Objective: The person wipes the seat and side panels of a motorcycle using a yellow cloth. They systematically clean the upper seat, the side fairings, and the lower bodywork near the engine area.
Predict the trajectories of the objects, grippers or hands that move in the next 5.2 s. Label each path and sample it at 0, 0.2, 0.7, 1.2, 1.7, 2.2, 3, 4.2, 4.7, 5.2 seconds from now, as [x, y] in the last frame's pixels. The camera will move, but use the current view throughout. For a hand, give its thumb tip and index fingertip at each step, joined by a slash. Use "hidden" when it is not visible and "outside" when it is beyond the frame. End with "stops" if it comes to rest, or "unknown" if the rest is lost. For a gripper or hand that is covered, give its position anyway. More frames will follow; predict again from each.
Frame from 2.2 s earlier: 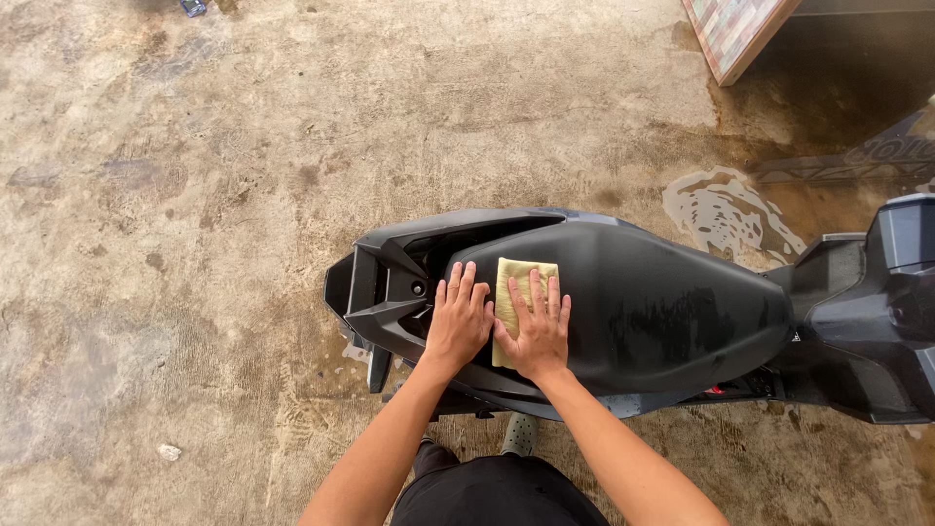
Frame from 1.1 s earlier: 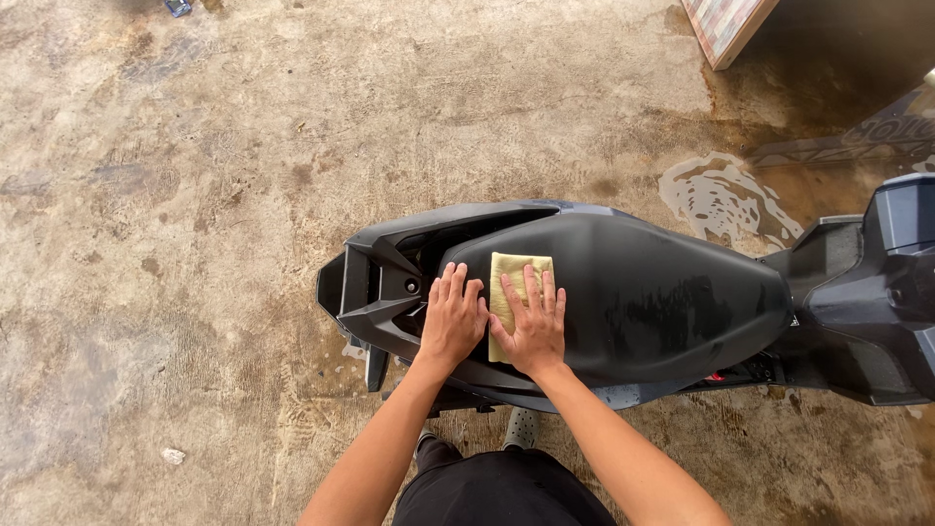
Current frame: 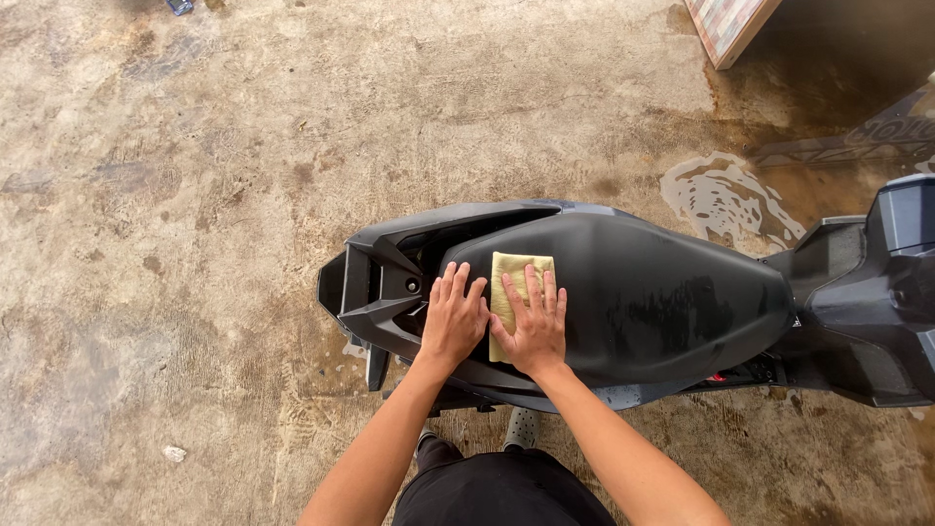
yellow cloth: [522, 304] [523, 302] [522, 295] [529, 289] [540, 273] [563, 264] [543, 248] [554, 357] [557, 370] [663, 424]
left hand: [482, 299]/[480, 276] [484, 298]/[476, 259] [480, 293]/[482, 262] [471, 296]/[480, 264] [476, 276]/[481, 242] [466, 283]/[471, 252] [463, 263]/[463, 246] [547, 293]/[559, 276] [560, 270]/[563, 273] [570, 267]/[556, 269]
right hand: [490, 317]/[505, 276] [490, 317]/[505, 275] [491, 340]/[509, 268] [488, 310]/[498, 275] [534, 288]/[525, 246] [570, 261]/[567, 255] [564, 263]/[554, 240] [541, 377]/[529, 347] [541, 386]/[531, 355] [670, 444]/[673, 427]

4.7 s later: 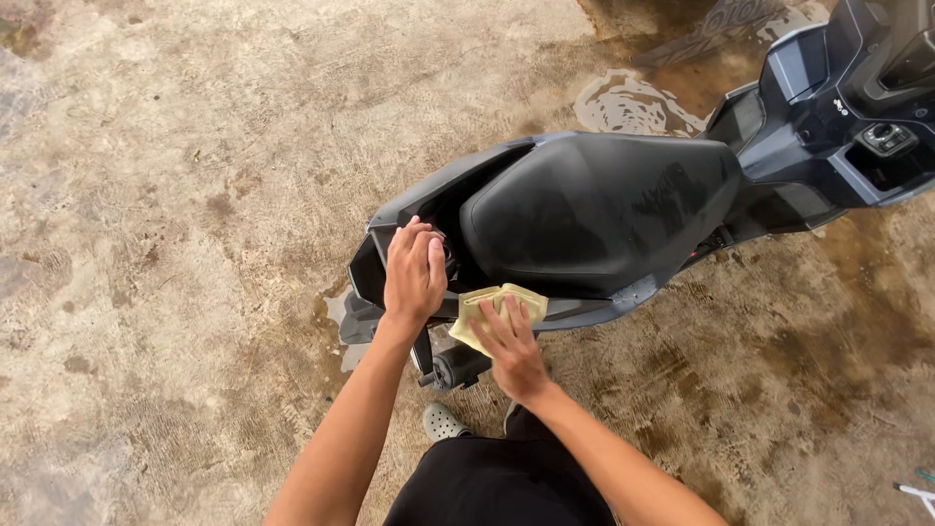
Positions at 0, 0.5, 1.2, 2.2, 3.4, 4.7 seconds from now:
yellow cloth: [497, 317] [596, 293] [474, 288] [415, 297] [500, 224] [372, 313]
left hand: [434, 242]/[440, 242] [442, 234]/[433, 243] [433, 228]/[442, 232] [360, 230]/[378, 241] [354, 220]/[379, 224] [421, 252]/[427, 268]
right hand: [495, 338]/[469, 323] [609, 303]/[604, 290] [449, 307]/[455, 268] [395, 323]/[387, 271] [475, 225]/[501, 198] [348, 294]/[388, 263]

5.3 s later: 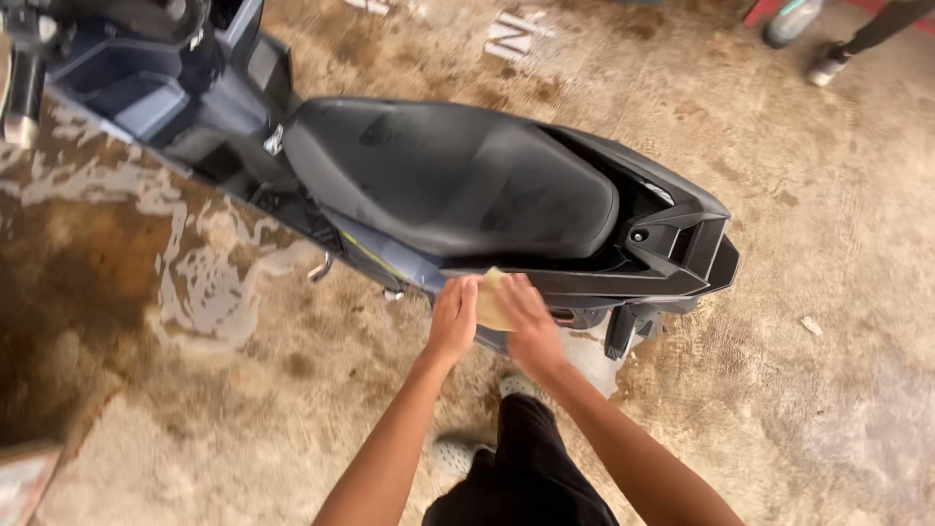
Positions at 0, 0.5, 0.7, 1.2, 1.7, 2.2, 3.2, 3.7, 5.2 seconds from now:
yellow cloth: [498, 301] [523, 309] [522, 308] [457, 220] [486, 197] [452, 173] [471, 168] [391, 216] [366, 177]
left hand: [469, 282]/[480, 280] [437, 258]/[448, 262] [423, 237]/[435, 241] [424, 202]/[425, 199] [367, 179]/[374, 168] [353, 166]/[345, 132] [345, 163]/[339, 137] [352, 168]/[342, 143] [406, 223]/[415, 197]
right hand: [526, 322]/[501, 284] [499, 315]/[509, 277] [525, 295]/[526, 297] [437, 237]/[445, 193] [461, 195]/[484, 166] [450, 165]/[457, 166] [472, 154]/[479, 162] [388, 241]/[368, 209] [366, 201]/[336, 184]

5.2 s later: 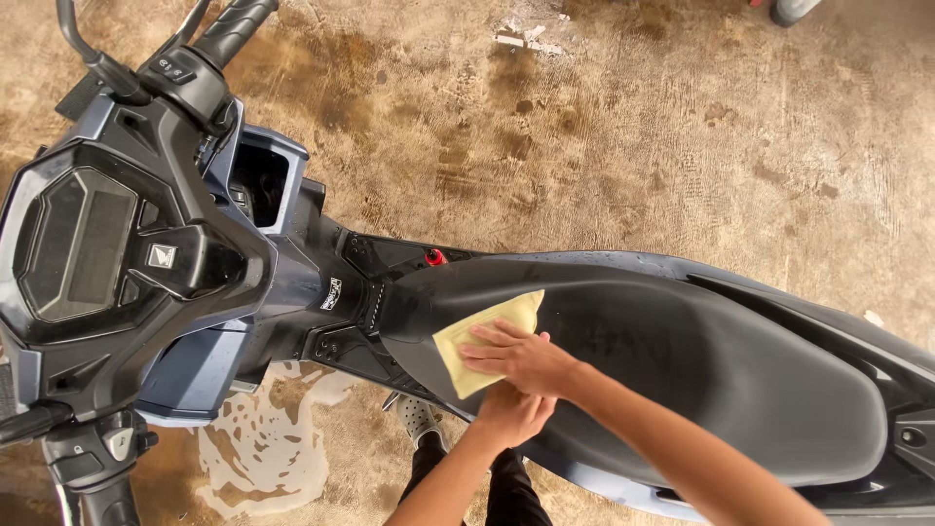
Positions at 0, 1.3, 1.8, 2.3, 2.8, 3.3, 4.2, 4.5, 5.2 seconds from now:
yellow cloth: [488, 342] [417, 326] [451, 302] [470, 271] [452, 281] [445, 271] [634, 315] [560, 352] [549, 371]
left hand: [552, 392]/[549, 351] [511, 380]/[503, 330] [450, 405]/[437, 361] [445, 417]/[444, 367] [482, 403]/[457, 342] [475, 400]/[456, 334] [498, 373]/[466, 322] [504, 388]/[490, 337] [540, 355]/[537, 342]
right hand: [495, 373]/[457, 362] [424, 364]/[399, 353] [430, 312]/[425, 284] [490, 284]/[464, 273] [419, 303]/[426, 300] [462, 285]/[437, 280] [630, 353]/[610, 313] [530, 378]/[538, 341] [546, 388]/[567, 364]

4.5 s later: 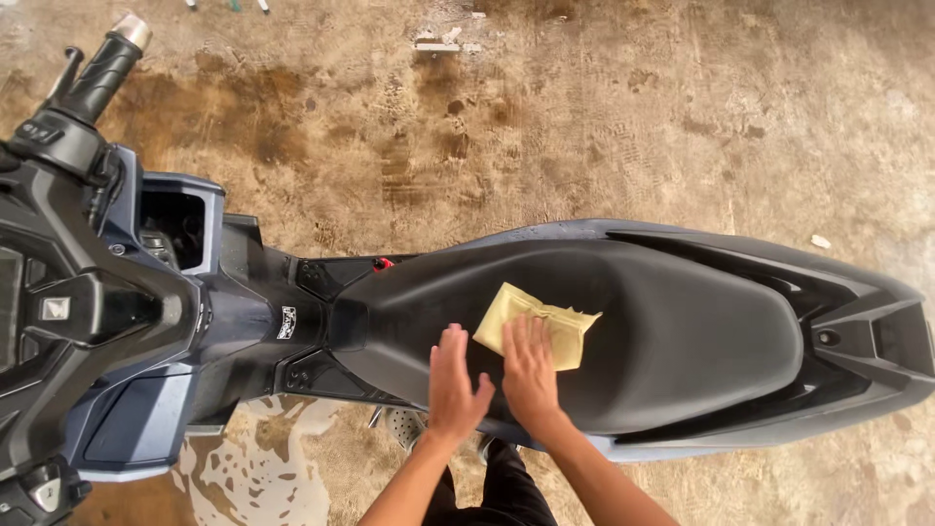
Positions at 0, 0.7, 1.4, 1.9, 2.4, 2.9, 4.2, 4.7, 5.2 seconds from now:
yellow cloth: [535, 326] [524, 345] [455, 322] [598, 289] [586, 279] [637, 335] [755, 353] [486, 381] [436, 352]
left hand: [488, 373]/[464, 327] [512, 331]/[509, 320] [380, 308]/[392, 298] [440, 327]/[420, 305] [511, 323]/[489, 294] [612, 342]/[594, 302] [535, 347]/[539, 323] [423, 350]/[418, 314] [402, 348]/[412, 320]
right hand: [512, 358]/[511, 320] [524, 362]/[538, 334] [451, 338]/[422, 303] [569, 297]/[565, 257] [608, 288]/[601, 251] [604, 355]/[618, 318] [734, 364]/[758, 330] [484, 391]/[486, 345] [424, 368]/[426, 321]

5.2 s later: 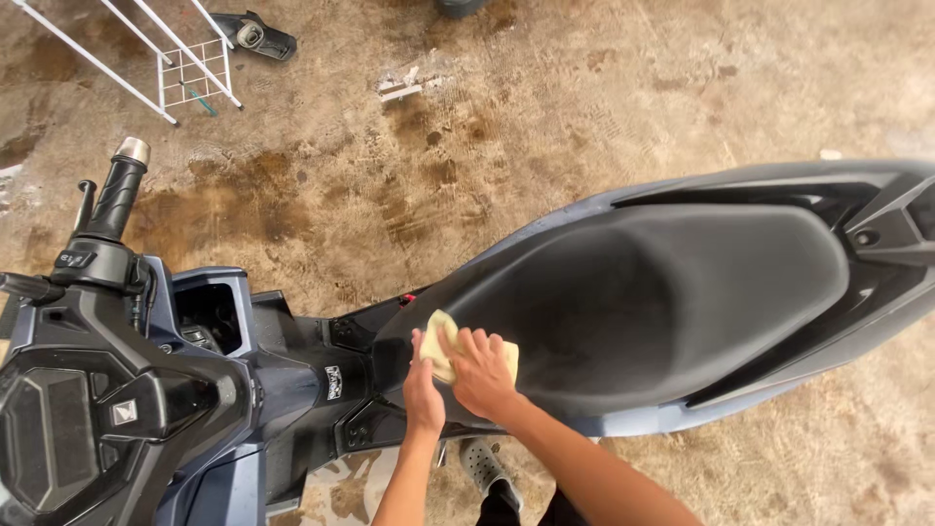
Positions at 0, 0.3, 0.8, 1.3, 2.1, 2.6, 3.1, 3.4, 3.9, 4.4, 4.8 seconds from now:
yellow cloth: [462, 352] [612, 258] [568, 296] [522, 373] [672, 333] [667, 380] [545, 398] [609, 391] [509, 414] [575, 435] [468, 436]
left hand: [429, 360]/[431, 332] [429, 366]/[432, 337] [399, 368]/[403, 343] [433, 367]/[427, 345] [509, 372]/[495, 342] [569, 425]/[552, 384] [465, 441]/[461, 416] [469, 423]/[467, 398] [462, 445]/[474, 404] [454, 464]/[475, 423] [446, 443]/[460, 412]
right hand: [455, 371]/[442, 326] [584, 257]/[604, 228] [565, 321]/[572, 297] [541, 397]/[510, 361] [631, 341]/[670, 309] [653, 401]/[678, 382] [529, 412]/[540, 404] [583, 402]/[593, 399] [499, 429]/[503, 416] [564, 440]/[583, 435] [463, 439]/[463, 425]

